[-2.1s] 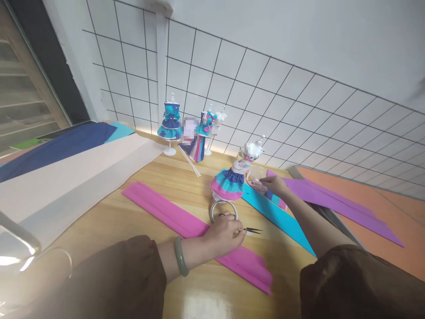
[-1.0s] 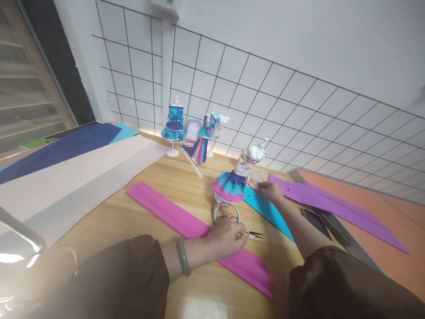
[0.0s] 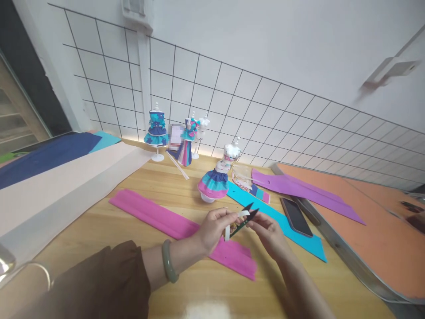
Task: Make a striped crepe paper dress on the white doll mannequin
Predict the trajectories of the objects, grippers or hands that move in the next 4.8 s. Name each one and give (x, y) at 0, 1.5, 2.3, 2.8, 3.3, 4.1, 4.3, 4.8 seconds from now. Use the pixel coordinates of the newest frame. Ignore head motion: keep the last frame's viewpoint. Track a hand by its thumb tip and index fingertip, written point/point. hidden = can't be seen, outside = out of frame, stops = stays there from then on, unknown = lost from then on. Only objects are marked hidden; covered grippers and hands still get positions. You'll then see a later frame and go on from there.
black and yellow thread snips: (244, 220) (254, 219) (265, 218) (271, 219) (268, 221) (273, 216) (255, 216) (250, 215)
thin white tape roll: (228, 227) (231, 226) (241, 215) (248, 208) (246, 213) (247, 205) (246, 209) (243, 212)
left hand: (239, 214)/(239, 224) (233, 208)/(240, 213) (233, 211)/(230, 200) (232, 209)/(226, 202) (229, 208)/(226, 210) (230, 218)/(229, 217) (234, 242)/(233, 236) (228, 250)/(225, 246)
right hand: (248, 222)/(243, 214) (239, 216)/(236, 224) (247, 211)/(246, 213) (254, 210)/(254, 211) (251, 214)/(250, 216) (257, 208)/(260, 217) (246, 211)/(251, 219) (240, 215)/(248, 224)

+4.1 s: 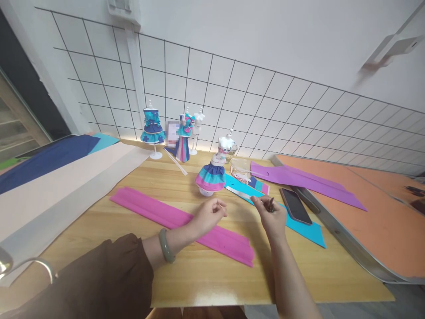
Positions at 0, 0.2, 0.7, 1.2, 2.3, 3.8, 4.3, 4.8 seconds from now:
black and yellow thread snips: (270, 206) (252, 206) (247, 206) (249, 211) (235, 209) (220, 213) (226, 214) (226, 214)
thin white tape roll: (244, 196) (242, 200) (241, 204) (241, 212) (247, 207) stops
long pink crepe paper strip: (181, 221) (181, 221) (181, 221) (181, 221) (172, 222) stops
left hand: (227, 210)/(226, 209) (232, 232)/(231, 226) (227, 240)/(224, 237) (229, 240)/(224, 236) (217, 236)/(217, 232) (197, 218)/(197, 218) (197, 216)/(195, 219) (196, 215)/(194, 220)
right hand: (253, 198)/(257, 207) (243, 202)/(249, 209) (238, 207)/(246, 215) (239, 214)/(246, 221) (229, 212)/(231, 206) (225, 211)/(221, 215) (266, 187)/(270, 184) (273, 176)/(275, 175)

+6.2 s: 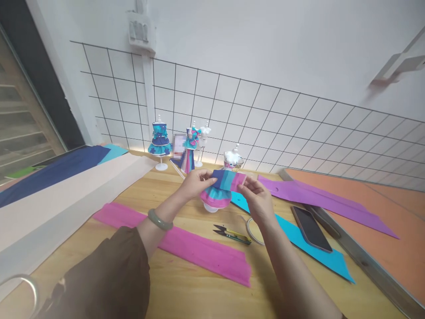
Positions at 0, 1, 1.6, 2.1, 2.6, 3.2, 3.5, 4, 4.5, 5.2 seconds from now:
left hand: (218, 181)/(218, 179) (217, 177)/(216, 176) (216, 174)/(216, 175) (217, 173)/(217, 174) (219, 174)/(219, 173) (219, 174)/(220, 172) (219, 176)/(220, 170) (216, 174)/(222, 173) stops
right hand: (240, 185)/(241, 176) (240, 178)/(238, 176) (240, 178)/(237, 176) (239, 177)/(236, 176) (238, 178)/(236, 175) (236, 177)/(234, 175) (236, 178)/(233, 175) (235, 178)/(233, 175) (236, 177)/(235, 174) (236, 179)/(231, 175)

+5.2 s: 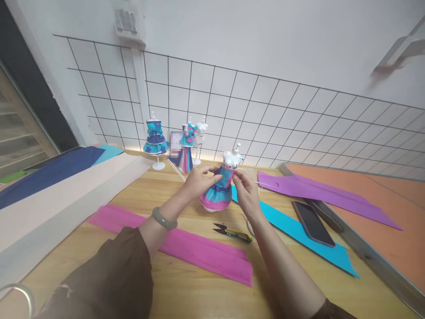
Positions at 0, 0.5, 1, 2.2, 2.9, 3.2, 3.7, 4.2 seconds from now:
white doll mannequin with pink-hemmed skirt: (220, 188) (221, 188) (220, 189) (220, 189) (220, 189) (217, 189) (218, 198) (223, 200)
left hand: (222, 177)/(220, 172) (223, 177)/(222, 172) (223, 177)/(226, 171) (218, 168)/(225, 179) (219, 170)/(223, 178) (218, 170)/(220, 173) (217, 167)/(214, 179) (219, 167)/(214, 181)
right hand: (235, 176)/(230, 172) (232, 177)/(228, 172) (231, 176)/(228, 173) (230, 175)/(229, 174) (229, 173)/(228, 171) (223, 167)/(221, 168) (222, 171)/(216, 176) (224, 171)/(220, 177)

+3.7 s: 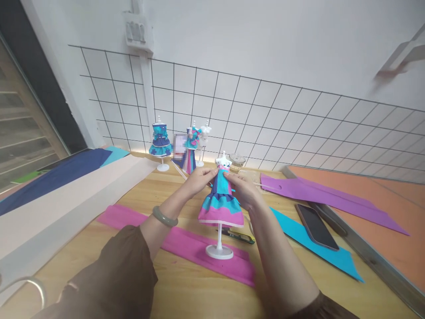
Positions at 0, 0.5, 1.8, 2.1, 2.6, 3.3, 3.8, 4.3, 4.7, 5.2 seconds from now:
small navy, teal and pink striped paper piece: (222, 183) (225, 184) (224, 176) (219, 175) (215, 175) (211, 173) stops
white doll mannequin with pink-hemmed skirt: (222, 199) (227, 201) (220, 190) (216, 188) (213, 188) (209, 187) stops
left hand: (221, 169)/(218, 181) (223, 169)/(218, 183) (225, 181)/(227, 169) (220, 178)/(223, 161) (220, 171)/(220, 159) (217, 170)/(218, 159) (215, 170)/(216, 161) (217, 171)/(218, 161) stops
right hand: (225, 173)/(219, 178) (227, 173)/(223, 179) (224, 173)/(231, 164) (221, 175)/(227, 164) (218, 177)/(223, 163) (220, 177)/(215, 171) (219, 179)/(211, 172) (220, 177)/(215, 170) stops

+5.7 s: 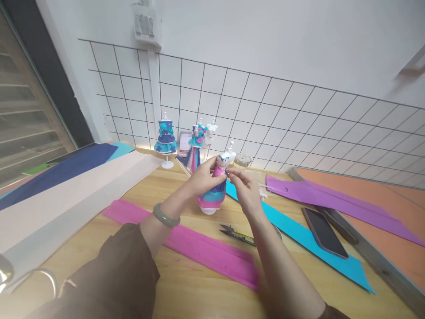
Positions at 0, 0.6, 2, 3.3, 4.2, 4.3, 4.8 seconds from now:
small navy, teal and pink striped paper piece: (220, 174) (227, 178) (233, 178) (234, 181) (237, 179) (239, 178) (243, 177)
white doll mannequin with pink-hemmed skirt: (215, 189) (223, 192) (230, 191) (232, 193) (234, 192) (235, 191) (238, 189)
left hand: (227, 176)/(229, 162) (234, 189)/(236, 158) (229, 179)/(232, 168) (225, 185)/(238, 171) (227, 187)/(230, 163) (225, 185)/(227, 162) (225, 175)/(226, 164)
right hand: (230, 174)/(225, 172) (235, 173)/(235, 173) (243, 171)/(237, 170) (240, 176)/(232, 172) (243, 173)/(236, 172) (245, 172)/(239, 174) (248, 167)/(243, 176)

